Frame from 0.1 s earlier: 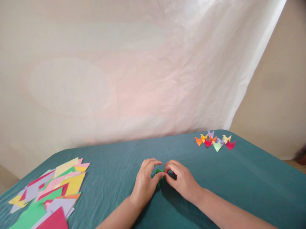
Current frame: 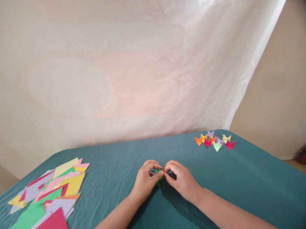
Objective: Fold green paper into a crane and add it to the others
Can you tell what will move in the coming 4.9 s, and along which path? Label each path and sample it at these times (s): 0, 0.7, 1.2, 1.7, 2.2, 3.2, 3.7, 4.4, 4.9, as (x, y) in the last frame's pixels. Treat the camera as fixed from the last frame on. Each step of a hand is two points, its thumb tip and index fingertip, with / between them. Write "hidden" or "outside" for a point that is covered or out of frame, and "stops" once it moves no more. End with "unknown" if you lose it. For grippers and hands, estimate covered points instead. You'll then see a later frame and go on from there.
green origami paper: (158, 174) (160, 174) (157, 172) (165, 177) (167, 181) (164, 185) (163, 185) (162, 175) (162, 175)
left hand: (162, 173)/(163, 171) (161, 168)/(162, 170) (157, 164)/(157, 169) (162, 171)/(162, 171) (163, 171)/(162, 174) (161, 173)/(164, 174) (161, 174)/(162, 179) (160, 166)/(158, 172) (162, 167)/(160, 171)
right hand: (168, 173)/(167, 175) (166, 171)/(165, 173) (167, 170)/(164, 168) (167, 168)/(166, 172) (166, 170)/(166, 172) (165, 172)/(165, 175) (167, 176)/(166, 178) (165, 171)/(162, 170) (164, 171)/(165, 172)

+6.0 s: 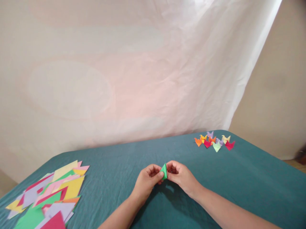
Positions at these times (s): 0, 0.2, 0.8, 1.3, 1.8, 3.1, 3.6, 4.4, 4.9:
green origami paper: (164, 172) (163, 171) (165, 174) (163, 171) (164, 169) (164, 178) (164, 168) (166, 176) (161, 167)
left hand: (165, 173)/(163, 173) (165, 173)/(161, 177) (167, 179)/(166, 184) (167, 177)/(165, 183) (165, 172)/(163, 179) (164, 173)/(161, 179) (163, 173)/(161, 171) (159, 177)/(165, 174) (161, 170)/(161, 172)
right hand: (164, 175)/(166, 171) (165, 172)/(166, 175) (164, 173)/(165, 176) (165, 169)/(166, 175) (166, 170)/(170, 177) (162, 181)/(168, 188) (163, 173)/(164, 177) (164, 177)/(160, 173) (165, 171)/(163, 172)

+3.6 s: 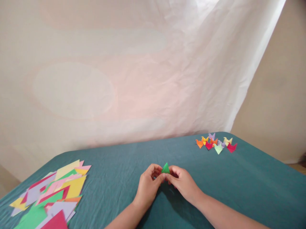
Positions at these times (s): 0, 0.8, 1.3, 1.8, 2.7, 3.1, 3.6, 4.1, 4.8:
green origami paper: (165, 170) (167, 177) (162, 168) (164, 172) (169, 179) (164, 171) (163, 169) (162, 169) (164, 175)
left hand: (165, 174)/(163, 173) (161, 178)/(166, 175) (163, 171)/(163, 173) (164, 175)/(166, 177) (172, 184)/(169, 189) (169, 176)/(163, 181) (167, 175)/(163, 176) (167, 175)/(164, 177) (166, 173)/(162, 178)
right hand: (165, 174)/(166, 179) (166, 178)/(162, 174) (166, 173)/(164, 174) (166, 175)/(168, 179) (169, 170)/(172, 180) (167, 171)/(170, 179) (168, 173)/(169, 171) (168, 174)/(166, 174) (168, 173)/(168, 177)

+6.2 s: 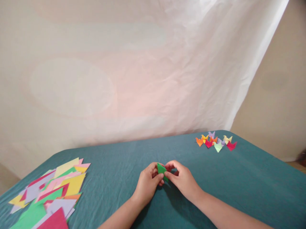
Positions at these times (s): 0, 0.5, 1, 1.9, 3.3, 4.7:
left hand: (164, 175)/(165, 169) (164, 171)/(160, 169) (162, 170)/(163, 170) (164, 173)/(162, 176) (159, 170)/(159, 170) (161, 169)/(162, 171)

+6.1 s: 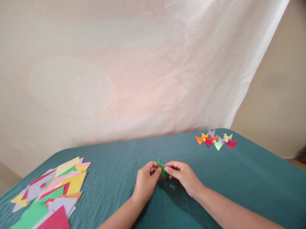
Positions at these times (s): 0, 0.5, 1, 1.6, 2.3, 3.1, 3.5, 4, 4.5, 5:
green origami paper: (162, 169) (162, 168) (165, 170) (166, 169) (165, 171) (165, 169) (164, 171) (163, 171) (166, 173) (168, 176)
left hand: (162, 168)/(163, 171) (162, 167)/(163, 171) (163, 169)/(165, 173) (168, 173)/(168, 173) (165, 170)/(162, 169) (164, 170)/(162, 172) (163, 168)/(161, 173) (163, 169)/(161, 168) (166, 173)/(166, 177) (167, 176)/(166, 182)
right hand: (166, 169)/(163, 169) (166, 167)/(163, 167) (165, 170)/(167, 172) (166, 169)/(170, 172) (166, 169)/(169, 171) (166, 168)/(169, 170) (165, 170)/(168, 171) (165, 170)/(167, 172) (165, 171)/(165, 171) (168, 165)/(167, 172)

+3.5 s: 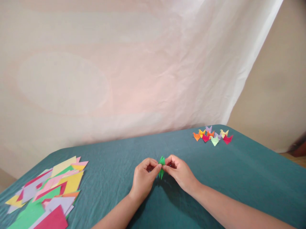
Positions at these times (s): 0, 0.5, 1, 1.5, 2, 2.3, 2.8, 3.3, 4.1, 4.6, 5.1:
green origami paper: (162, 167) (160, 168) (163, 169) (165, 173) (163, 169) (161, 168) (162, 163) (159, 163) (161, 167) stops
left hand: (160, 165)/(158, 170) (160, 166)/(158, 165) (163, 169)/(164, 174) (164, 173)/(163, 179) (163, 169)/(159, 174) (162, 167)/(159, 173) (161, 164)/(162, 166) (160, 163)/(159, 169) (163, 167)/(160, 171) (162, 164)/(160, 171) (162, 165)/(161, 171)
right hand: (163, 166)/(165, 167) (162, 167)/(164, 169) (163, 167)/(162, 168) (165, 162)/(165, 168) (164, 166)/(167, 172) (166, 164)/(164, 168) (163, 165)/(167, 171) (160, 170)/(163, 177) (163, 164)/(164, 169) (162, 166)/(164, 170) (160, 170)/(164, 180)

